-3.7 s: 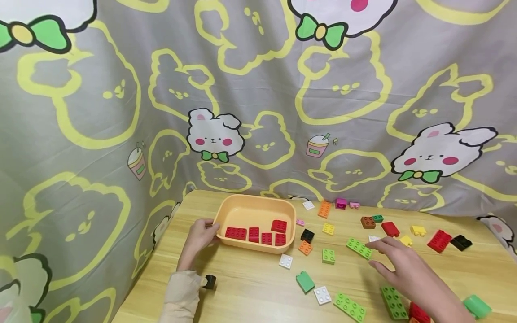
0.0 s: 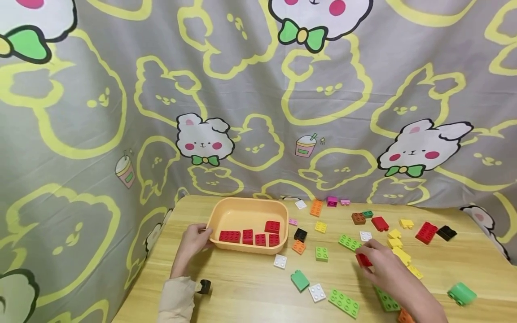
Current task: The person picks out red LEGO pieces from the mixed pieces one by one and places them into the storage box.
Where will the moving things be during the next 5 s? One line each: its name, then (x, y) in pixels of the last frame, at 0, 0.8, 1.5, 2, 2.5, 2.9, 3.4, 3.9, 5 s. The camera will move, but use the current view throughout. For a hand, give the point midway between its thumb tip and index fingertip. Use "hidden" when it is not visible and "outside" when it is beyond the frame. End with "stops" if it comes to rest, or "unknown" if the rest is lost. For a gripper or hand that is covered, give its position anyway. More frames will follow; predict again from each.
small square red brick: (364, 260) (311, 231) (270, 217) (259, 216) (250, 218) (252, 220) (255, 223) stops
right hand: (358, 265) (307, 236) (269, 222) (257, 222) (253, 225) (254, 224) (254, 217) (281, 209) (371, 215)

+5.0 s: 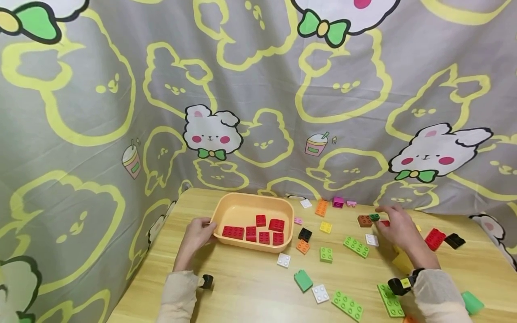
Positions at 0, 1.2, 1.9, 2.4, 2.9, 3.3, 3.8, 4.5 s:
red curved brick: (385, 223) (384, 222) (368, 211) (346, 206) (312, 205) (284, 210) (258, 214) (245, 216)
right hand: (379, 218) (386, 225) (365, 213) (341, 208) (307, 207) (279, 212) (255, 218) (243, 221)

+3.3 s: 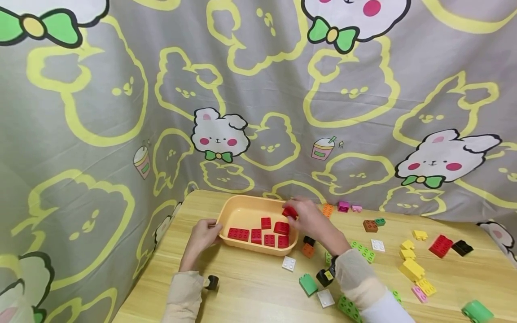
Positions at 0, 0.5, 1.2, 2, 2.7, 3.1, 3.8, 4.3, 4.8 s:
red curved brick: (290, 213) (264, 216) (251, 218) (252, 221) stops
right hand: (285, 215) (261, 220) (249, 223) (246, 220) (282, 211) (329, 209) (401, 224) (435, 243) (439, 246)

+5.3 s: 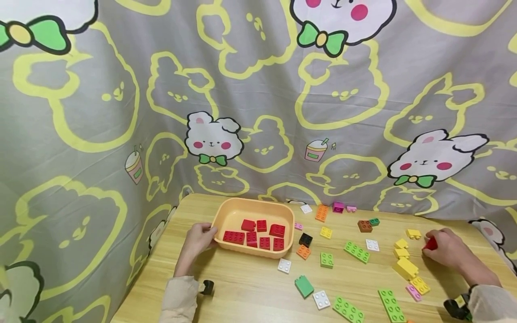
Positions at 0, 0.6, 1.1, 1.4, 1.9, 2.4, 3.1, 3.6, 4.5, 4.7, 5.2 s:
rectangular red brick: (431, 243) (425, 236) (400, 232) (384, 231) (354, 228) (319, 220) (275, 218) (246, 215) (229, 218) stops
right hand: (433, 246) (422, 237) (398, 233) (381, 232) (350, 228) (316, 220) (271, 219) (242, 218) (229, 225) stops

